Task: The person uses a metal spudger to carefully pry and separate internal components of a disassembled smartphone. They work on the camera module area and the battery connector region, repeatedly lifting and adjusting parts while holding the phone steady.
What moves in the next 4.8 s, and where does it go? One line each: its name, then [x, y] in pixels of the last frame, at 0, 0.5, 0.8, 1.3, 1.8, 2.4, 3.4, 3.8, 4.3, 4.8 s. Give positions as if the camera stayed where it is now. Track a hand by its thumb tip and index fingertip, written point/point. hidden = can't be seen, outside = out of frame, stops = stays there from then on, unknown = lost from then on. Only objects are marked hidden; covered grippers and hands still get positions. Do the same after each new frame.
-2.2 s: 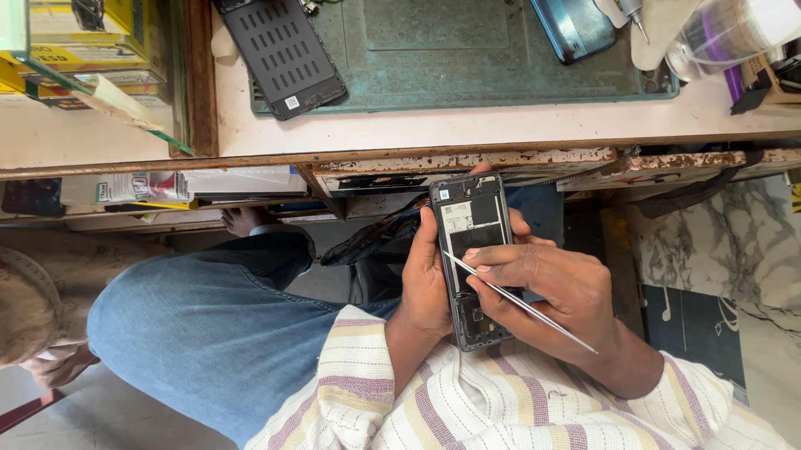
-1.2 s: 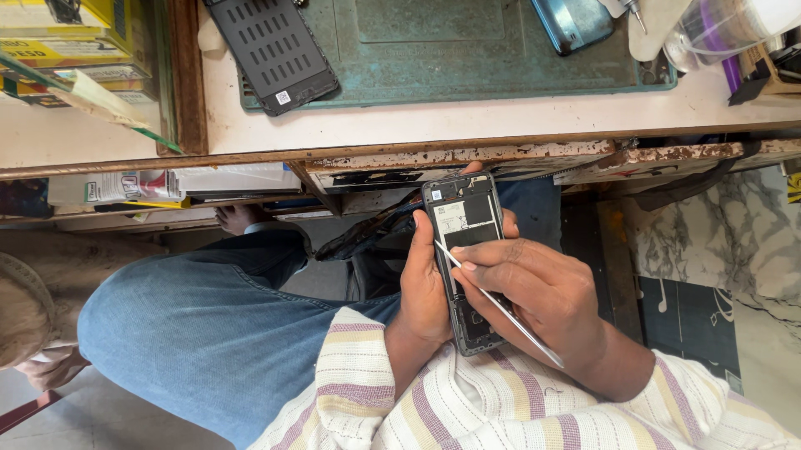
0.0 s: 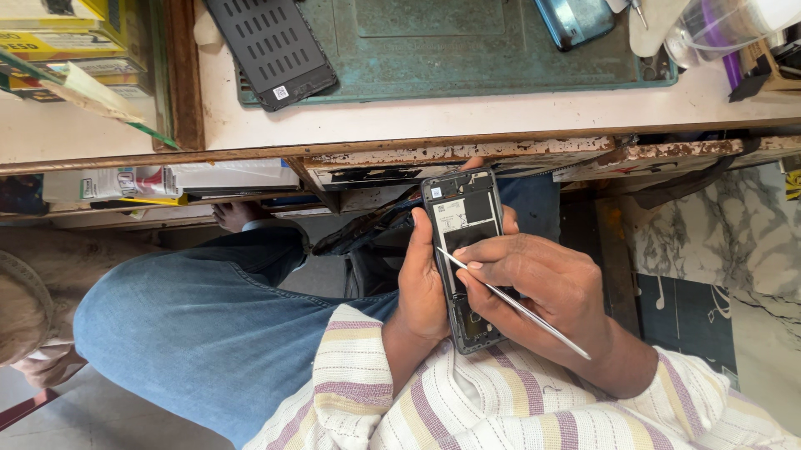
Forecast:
metal tweezers: [513, 302] [510, 293] [519, 298] [515, 303] [521, 299] [517, 301] [568, 266] [676, 223] [678, 221] [614, 261]
left hand: [409, 203]/[474, 160] [402, 200]/[468, 157] [407, 202]/[471, 157] [406, 205]/[470, 160] [406, 203]/[470, 158] [408, 205]/[470, 160] [416, 203]/[485, 169] [419, 204]/[495, 167] [433, 207]/[500, 169] [438, 206]/[502, 171]
right hand: [465, 283]/[478, 276] [464, 272]/[478, 267] [467, 282]/[483, 269] [465, 282]/[475, 275] [469, 277]/[483, 268] [469, 279]/[482, 273] [520, 251]/[530, 233] [623, 200]/[632, 195] [659, 199]/[637, 193] [593, 246]/[580, 237]

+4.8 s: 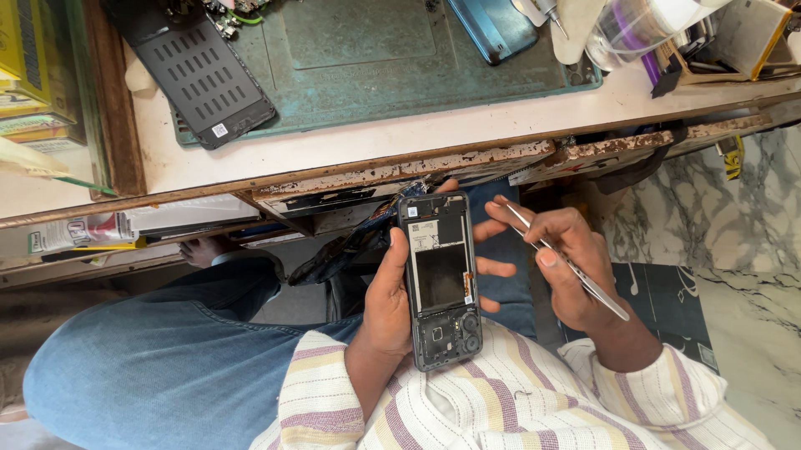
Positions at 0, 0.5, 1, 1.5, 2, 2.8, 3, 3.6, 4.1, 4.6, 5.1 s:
opened black smartphone: [441, 280] [438, 275] [454, 270] [485, 276] [475, 293] [479, 302] [479, 303] [480, 315] stops
metal tweezers: [563, 259] [601, 256] [649, 204] [605, 216] [597, 227] [579, 231] [579, 232] [568, 244] [584, 234] [578, 240] [572, 234]
left hand: [390, 223]/[451, 183] [387, 217]/[449, 179] [423, 196]/[480, 190] [451, 218]/[515, 194] [447, 225]/[517, 234] [473, 272]/[524, 239] [480, 278]/[525, 243] [496, 315]/[528, 254] [487, 301]/[527, 248] [489, 318]/[527, 252] [483, 315]/[520, 251]
right hand: [542, 246]/[530, 238] [589, 245]/[540, 230] [689, 191]/[574, 170] [561, 214]/[549, 179] [549, 232]/[549, 218] [538, 243]/[537, 231] [540, 248]/[538, 236] [533, 269]/[532, 254] [542, 252]/[544, 236] [539, 263]/[538, 247] [536, 256]/[537, 238]

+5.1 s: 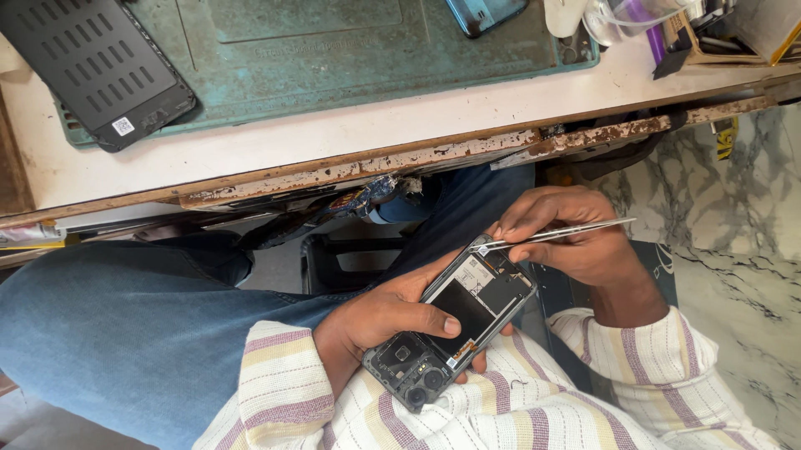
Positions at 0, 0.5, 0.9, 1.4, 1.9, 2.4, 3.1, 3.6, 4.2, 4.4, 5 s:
opened black smartphone: [451, 323] [450, 323] [450, 328] [452, 317] [423, 240] [407, 252] [396, 247] [378, 201] [346, 56] stops
metal tweezers: [553, 235] [554, 239] [544, 242] [553, 227] [562, 209] [518, 246] [593, 238] [544, 212] [510, 77] [505, 75] [521, 70]
left hand: [452, 329]/[496, 249] [455, 330]/[499, 248] [456, 335]/[499, 245] [450, 276]/[496, 228] [384, 271]/[419, 148] [444, 268]/[444, 202] [423, 256]/[425, 200] [424, 207]/[415, 144] [359, 151]/[326, 102] [356, 146]/[324, 93] [406, 155]/[400, 85]
right hand: [513, 258]/[515, 239] [510, 261]/[510, 246] [505, 269]/[507, 255] [511, 242]/[495, 222] [515, 215]/[519, 186] [485, 229]/[498, 223] [540, 225]/[522, 209] [492, 212]/[485, 181] [441, 54]/[448, 35] [447, 52]/[441, 43] [464, 54]/[461, 27]

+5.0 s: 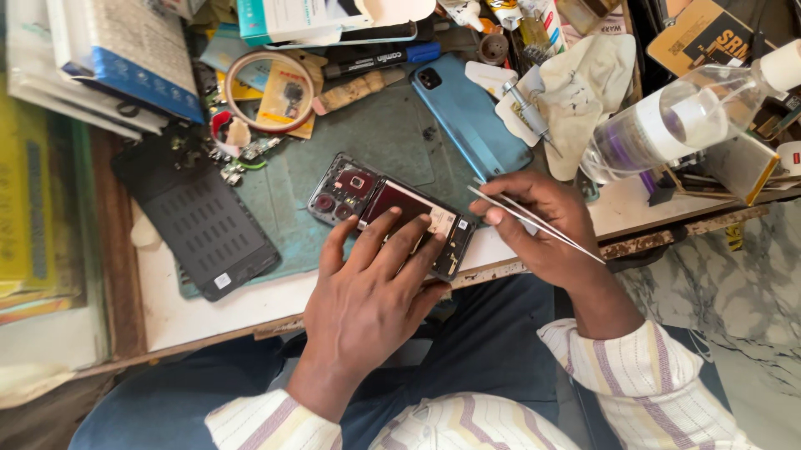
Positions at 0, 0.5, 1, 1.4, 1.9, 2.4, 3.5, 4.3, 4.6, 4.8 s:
metal tweezers: [537, 221] [537, 229] [531, 233] [524, 229] [531, 231] [526, 233] [525, 233] [510, 233] [506, 230] [519, 219]
right hand: [488, 209]/[483, 187] [491, 227]/[496, 217] [485, 229]/[491, 223] [478, 228]/[483, 220] [480, 229]/[492, 221] [476, 226]/[491, 224] [477, 227]/[490, 223] [460, 222]/[470, 214] [458, 220]/[467, 212] [468, 219]/[476, 210]

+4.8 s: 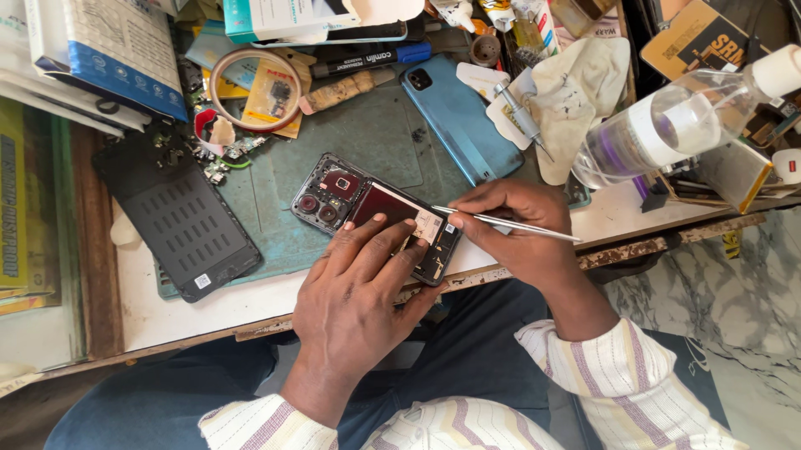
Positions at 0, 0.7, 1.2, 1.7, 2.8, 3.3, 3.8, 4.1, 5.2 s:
metal tweezers: [507, 224] [502, 234] [505, 225] [505, 234] [524, 227] [538, 271] [559, 217] [523, 206] [506, 219]
left hand: [432, 291]/[418, 246] [435, 291]/[420, 247] [434, 289]/[419, 244] [449, 294]/[418, 242] [413, 178]/[409, 178] [475, 308]/[449, 298] [496, 364]/[448, 367] [450, 314]/[415, 260] [436, 287]/[398, 212]
right hand: [456, 222]/[464, 214] [449, 221]/[461, 220] [452, 220]/[461, 214] [454, 218]/[466, 215] [468, 217]/[478, 203] [504, 317]/[508, 288] [518, 240]/[515, 223] [479, 212]/[482, 189] [456, 216]/[459, 207]

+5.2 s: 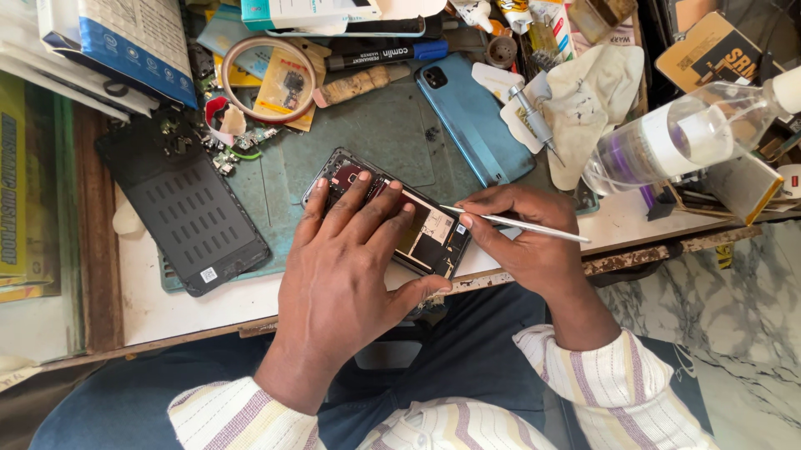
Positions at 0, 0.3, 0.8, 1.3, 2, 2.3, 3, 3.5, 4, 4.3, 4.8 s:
metal tweezers: [516, 222] [512, 224] [507, 222] [511, 225] [515, 212] [517, 208] [499, 210] [512, 202] [552, 191] [562, 191] [566, 194]
left hand: [445, 288]/[408, 211] [445, 289]/[409, 213] [445, 287]/[407, 212] [445, 288]/[408, 212] [441, 271]/[406, 198] [449, 268]/[414, 199] [453, 270]/[416, 197] [454, 266]/[415, 197] [435, 178]/[432, 184] [454, 289]/[442, 279] [408, 270]/[425, 178]

